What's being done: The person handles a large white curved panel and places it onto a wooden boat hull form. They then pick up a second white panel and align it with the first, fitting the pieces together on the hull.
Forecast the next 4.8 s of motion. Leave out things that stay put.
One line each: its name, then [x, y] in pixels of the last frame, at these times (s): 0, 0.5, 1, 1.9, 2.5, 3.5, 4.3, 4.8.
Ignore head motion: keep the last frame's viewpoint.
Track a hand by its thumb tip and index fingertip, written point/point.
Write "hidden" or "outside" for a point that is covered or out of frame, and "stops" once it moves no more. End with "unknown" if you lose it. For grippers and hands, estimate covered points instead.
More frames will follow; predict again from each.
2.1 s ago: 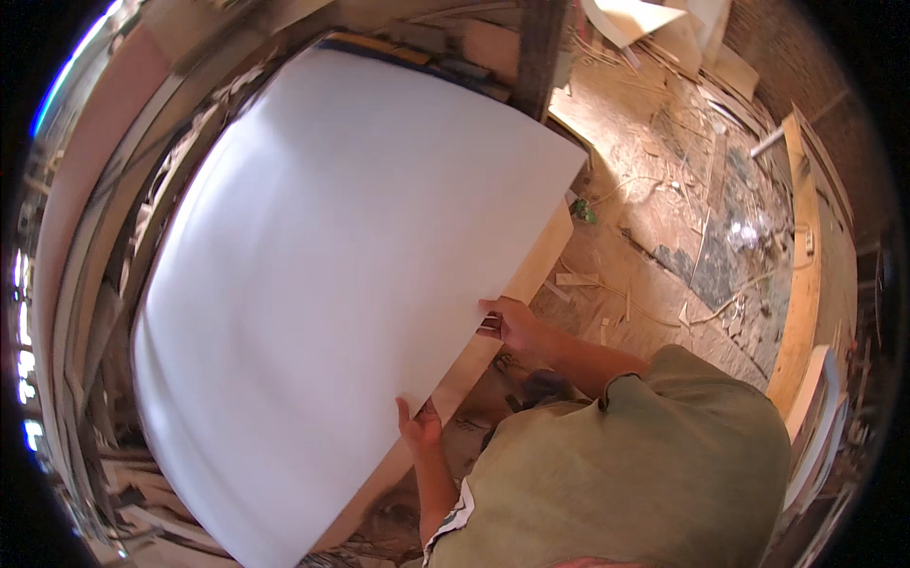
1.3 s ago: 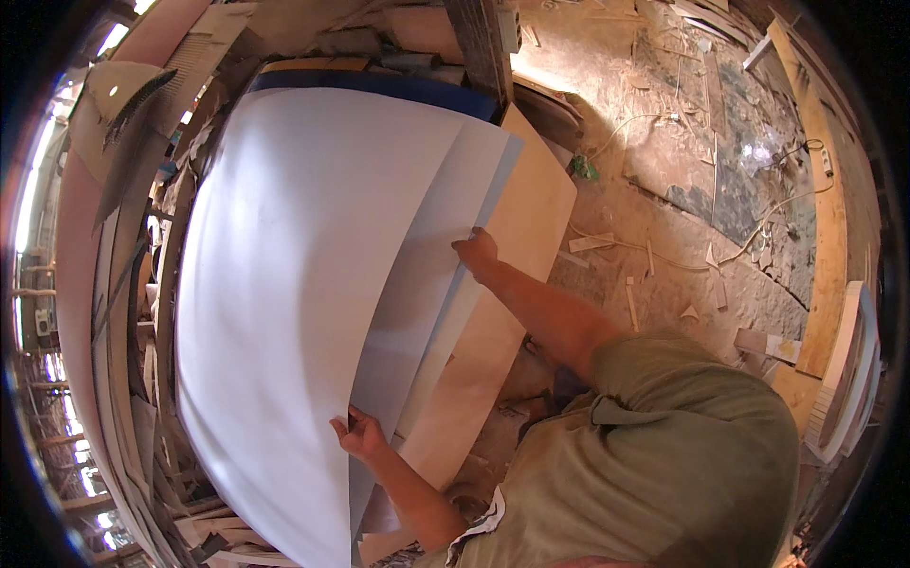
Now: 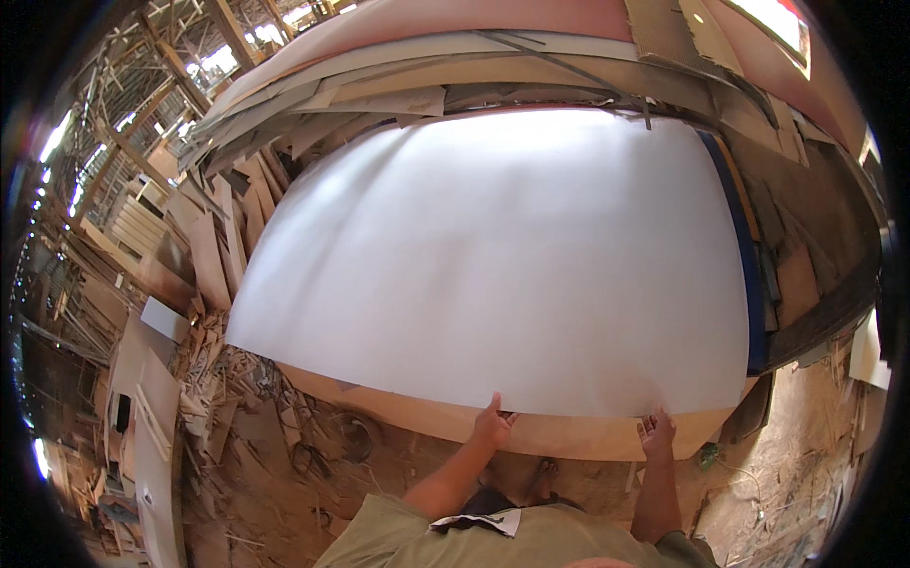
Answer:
large white laminate sheet: [519, 248] [562, 254] [504, 284] [486, 273] [580, 256] [601, 225] [569, 242] [395, 200]
large white laminate sheet: hidden hidden [607, 388] [607, 388] [628, 357] [654, 339] [603, 420] [510, 423]
left hand: [496, 394]/[504, 392] [484, 376]/[496, 380] [626, 413]/[610, 425] [585, 345]/[594, 335] [565, 328]/[575, 321] [556, 305]/[564, 291] [567, 344]/[571, 340] [543, 450]/[548, 450]
right hand: [661, 406]/[662, 411] [674, 375]/[674, 382] [674, 337]/[676, 333] [687, 283]/[685, 272] [701, 413]/[711, 410] [747, 394]/[742, 392] [646, 502]/[640, 497] [653, 500]/[640, 503]

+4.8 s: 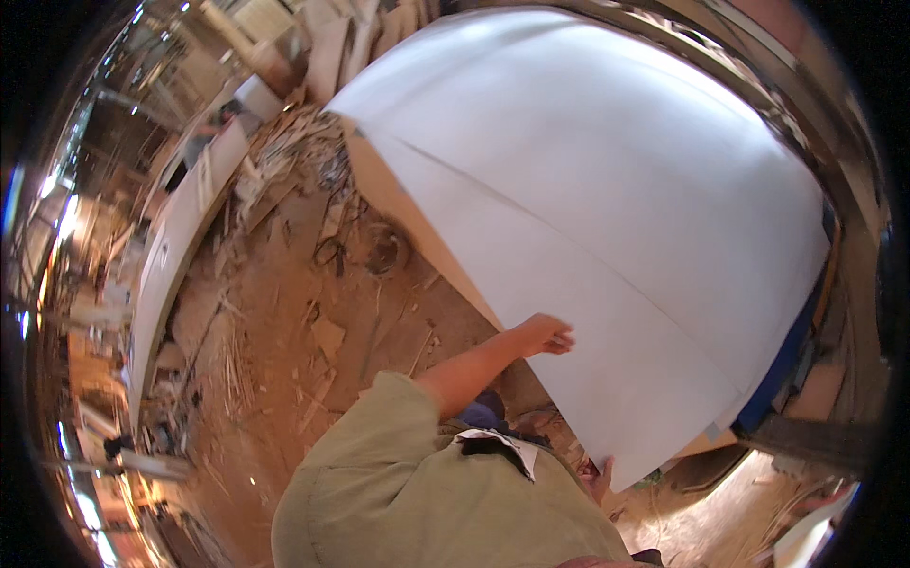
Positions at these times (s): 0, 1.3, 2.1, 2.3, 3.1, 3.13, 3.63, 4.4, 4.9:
large white laminate sheet: [547, 291] [496, 169] stops
left hand: [565, 325]/[568, 330] [355, 388]/[359, 389] [306, 331]/[311, 336] [290, 326]/[293, 331] [300, 336]/[304, 343] stops
right hand: [611, 458]/[599, 452] [464, 311]/[469, 313] [378, 258]/[382, 255] [365, 273]/[368, 272] [371, 254]/[378, 252] [370, 254]/[378, 252] [352, 251]/[361, 249] [365, 246]/[369, 246] [372, 255]/[380, 255]

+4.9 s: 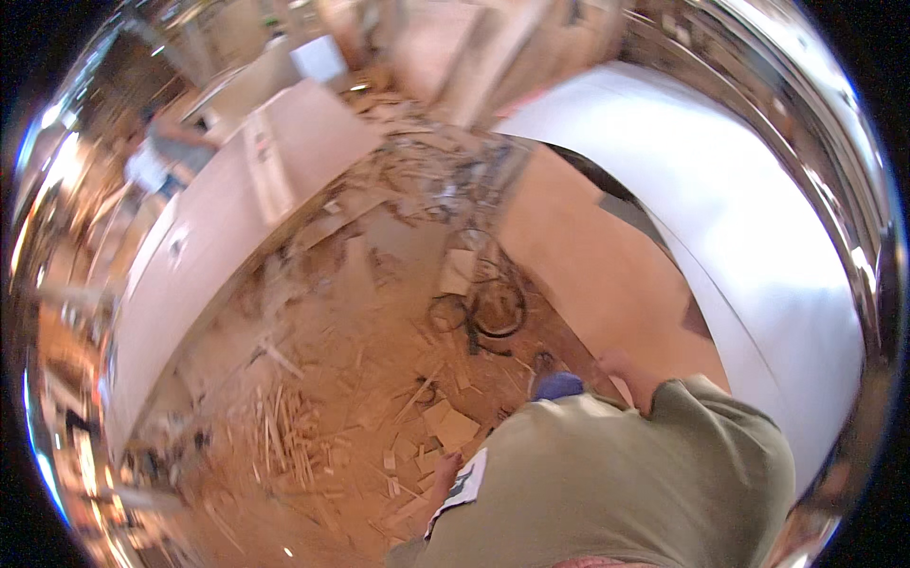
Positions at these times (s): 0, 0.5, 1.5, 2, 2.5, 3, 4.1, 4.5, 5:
large white laminate sheet: [746, 220] [746, 220] [746, 220] [746, 220] [678, 185] [678, 179] [677, 169] [672, 168] [703, 212]
large white laminate sheet: [739, 355] [739, 355] [739, 355] [739, 355] [739, 355] [709, 332] [630, 265] [610, 270] [595, 239]
left hand: [460, 450]/[463, 453] [454, 412]/[456, 419] [515, 208]/[513, 219] [537, 155]/[537, 176] [537, 153]/[540, 156] [536, 135]/[539, 138] [548, 115]/[551, 119] [539, 128]/[538, 133] [520, 160]/[523, 172]
right hand: [594, 370]/[595, 367] [612, 379]/[611, 375] [626, 318]/[624, 320] [618, 276]/[616, 278] [619, 244]/[615, 247] [645, 243]/[644, 242] [644, 244]/[639, 248] [639, 266]/[635, 272] [641, 276]/[635, 282]

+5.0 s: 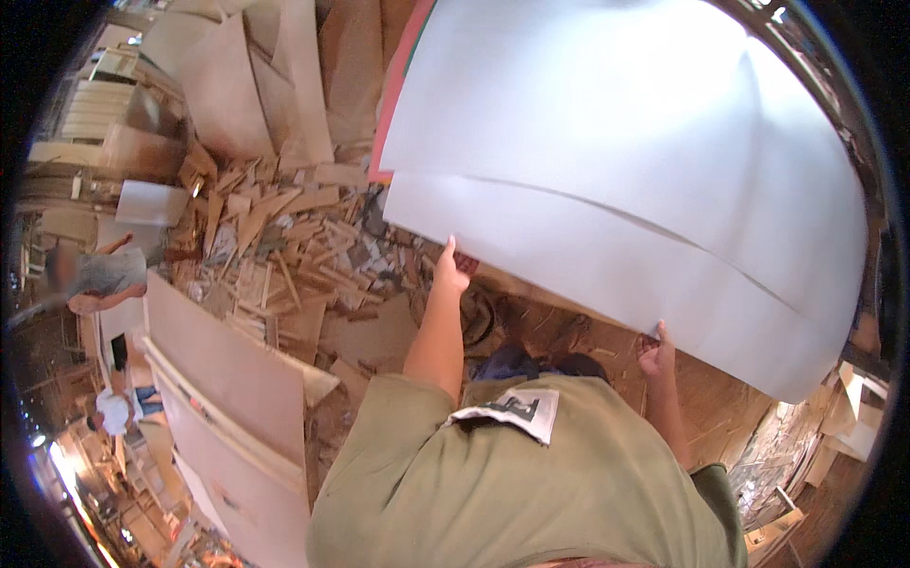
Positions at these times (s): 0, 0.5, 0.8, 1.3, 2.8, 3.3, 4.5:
large white laminate sheet: [583, 263] [610, 262] [606, 261] [605, 269] [676, 309] [684, 307] [729, 328]
left hand: [446, 235]/[457, 239] [455, 225]/[465, 224] [450, 227]/[457, 226] [439, 255]/[449, 252] [506, 300]/[513, 294] [559, 313]/[560, 308] [637, 350]/[639, 347]
right hand: [662, 321]/[655, 325] [649, 321]/[642, 329] [677, 251]/[664, 254] [665, 223]/[656, 224] [720, 384]/[706, 379] [713, 370]/[710, 368] [757, 386]/[750, 383]

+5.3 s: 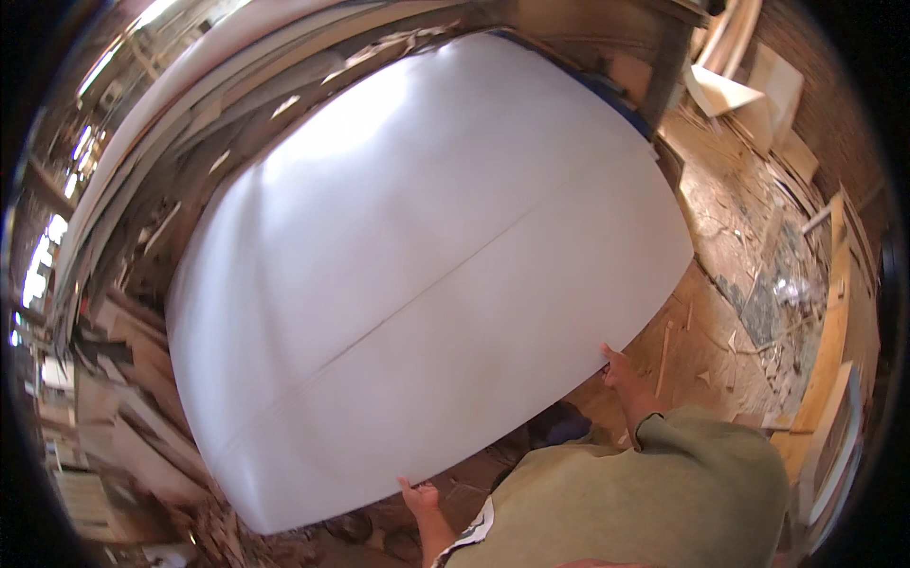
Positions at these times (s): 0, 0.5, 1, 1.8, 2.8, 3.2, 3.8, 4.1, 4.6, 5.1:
large white laminate sheet: [370, 206] [370, 206] [370, 206] [309, 254] [356, 234] [367, 276] [359, 296] [348, 302] [365, 262] [352, 217]
large white laminate sheet: [476, 355] [444, 388] [445, 391] [393, 425] [466, 402] [483, 423] [489, 465] [495, 456] [470, 427] [435, 393]
left hand: [395, 476]/[405, 465] [440, 470]/[441, 465] [438, 472]/[438, 464] [404, 479]/[407, 468] [397, 496]/[401, 484] [385, 507]/[394, 484] [397, 500]/[408, 484] [398, 495]/[405, 481] [380, 495]/[390, 478] [380, 501]/[389, 485]
right hand: [605, 345]/[602, 349] [630, 312]/[623, 318] [543, 343]/[542, 354] [406, 287]/[414, 298] [452, 280]/[451, 287] [521, 288]/[513, 292] [584, 327]/[572, 326] [587, 327]/[571, 327] [537, 287]/[533, 289] [447, 247]/[442, 254]

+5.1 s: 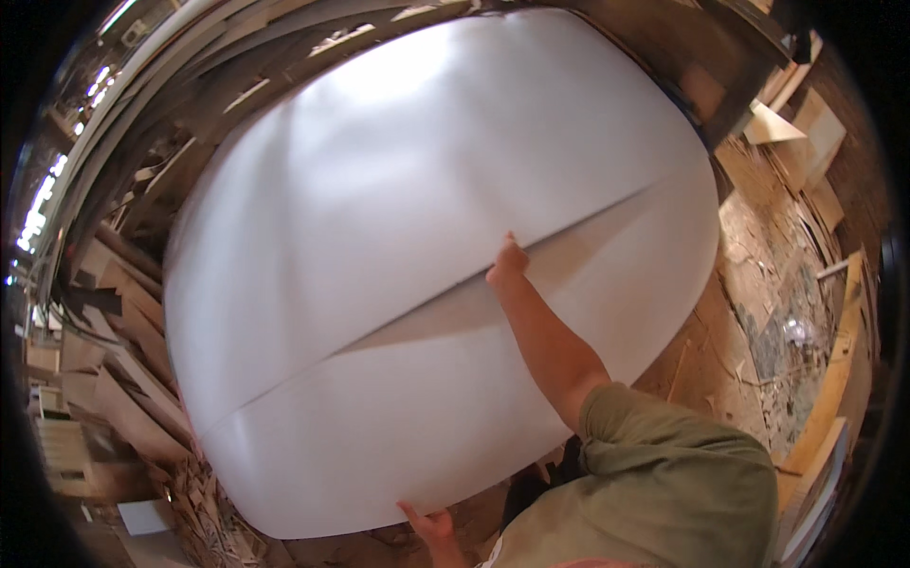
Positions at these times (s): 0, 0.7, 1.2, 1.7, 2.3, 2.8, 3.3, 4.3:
large white laminate sheet: [398, 177] [355, 185] stops
large white laminate sheet: [469, 390] [518, 355] [574, 328] [454, 410] [422, 411] [438, 399] [377, 439] [339, 451]
left hand: [398, 504]/[408, 486] [383, 503]/[392, 487] [373, 506]/[376, 494] [373, 520]/[381, 503] [315, 519]/[320, 504] unknown
right hand: [508, 231]/[498, 238] [674, 332]/[659, 334] [717, 321]/[713, 324] [708, 312]/[699, 311] [686, 344]/[689, 325] [665, 336]/[653, 341] [622, 340]/[637, 325] [331, 419]/[336, 407]

